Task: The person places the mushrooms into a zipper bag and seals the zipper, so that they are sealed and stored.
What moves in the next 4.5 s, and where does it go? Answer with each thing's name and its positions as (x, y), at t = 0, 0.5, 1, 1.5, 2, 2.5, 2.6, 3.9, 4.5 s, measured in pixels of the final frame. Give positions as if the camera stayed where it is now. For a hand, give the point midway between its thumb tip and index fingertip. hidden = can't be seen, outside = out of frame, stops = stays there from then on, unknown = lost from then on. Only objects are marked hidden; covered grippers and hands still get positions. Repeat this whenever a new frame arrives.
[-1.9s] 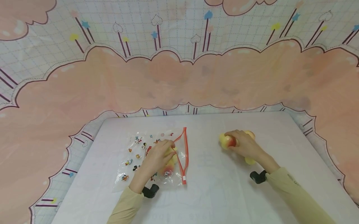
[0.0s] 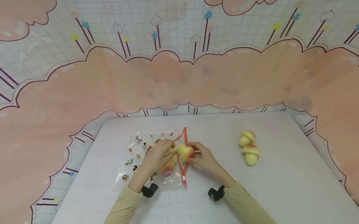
yellow toy mushroom with reddish cap: (186, 153) (183, 154) (180, 154) (173, 156) (170, 156) (173, 153) stops
right hand: (183, 152) (181, 155) (182, 155) (175, 155) (173, 155) (180, 153) (182, 153) (225, 146) (244, 146)

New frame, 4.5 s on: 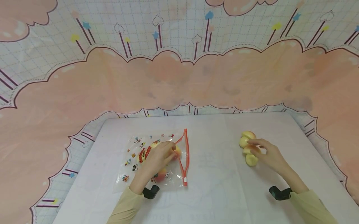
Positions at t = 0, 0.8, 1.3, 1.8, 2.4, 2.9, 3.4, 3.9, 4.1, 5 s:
yellow toy mushroom with reddish cap: (252, 156) (252, 156) (251, 156) (250, 156) (240, 153) (227, 153) (211, 153) (199, 155) (194, 154) (182, 158)
right hand: (245, 146) (252, 146) (250, 149) (248, 148) (237, 146) (225, 146) (209, 146) (197, 147) (192, 147) (181, 152)

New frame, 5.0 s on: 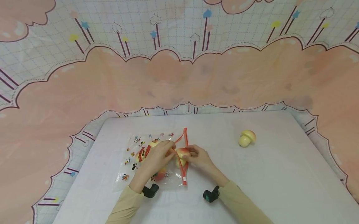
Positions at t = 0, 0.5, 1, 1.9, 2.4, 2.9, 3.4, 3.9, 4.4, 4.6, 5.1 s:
yellow toy mushroom with reddish cap: (182, 157) (178, 161) (170, 167) (165, 171) stops
right hand: (180, 152) (181, 154) (178, 153) (200, 146) (217, 141) (230, 136) (242, 130) (245, 129) (244, 132) (244, 133) (240, 134)

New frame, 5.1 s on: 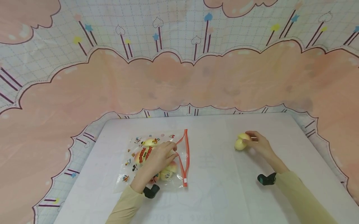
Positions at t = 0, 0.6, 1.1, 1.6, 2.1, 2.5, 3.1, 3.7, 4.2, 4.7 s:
yellow toy mushroom with reddish cap: (242, 142) (227, 145) (210, 149) (190, 153) (182, 156) (181, 157) (178, 157) (174, 163) stops
right hand: (240, 135) (225, 139) (207, 144) (189, 148) (180, 153) (181, 152) (181, 155) (181, 156) (183, 154) (185, 155)

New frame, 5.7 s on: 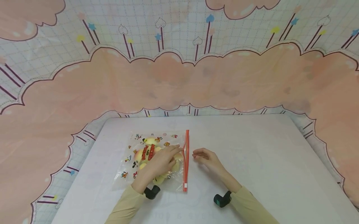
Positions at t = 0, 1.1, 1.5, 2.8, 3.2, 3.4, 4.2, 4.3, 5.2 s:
left hand: (175, 154) (180, 157) (176, 168) (179, 184) (178, 184) (177, 184) (178, 184) (178, 184) (176, 187)
right hand: (191, 155) (196, 159) (192, 167) (181, 184) (179, 183) (180, 182) (181, 181) (181, 180) (181, 170)

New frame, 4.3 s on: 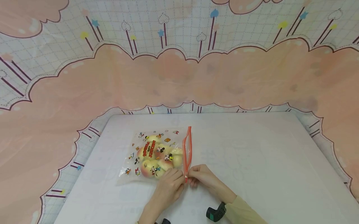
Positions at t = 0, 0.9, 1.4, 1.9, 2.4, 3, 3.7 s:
right hand: (183, 177) (184, 168) (184, 162) (185, 156) (186, 150) (187, 141) unknown

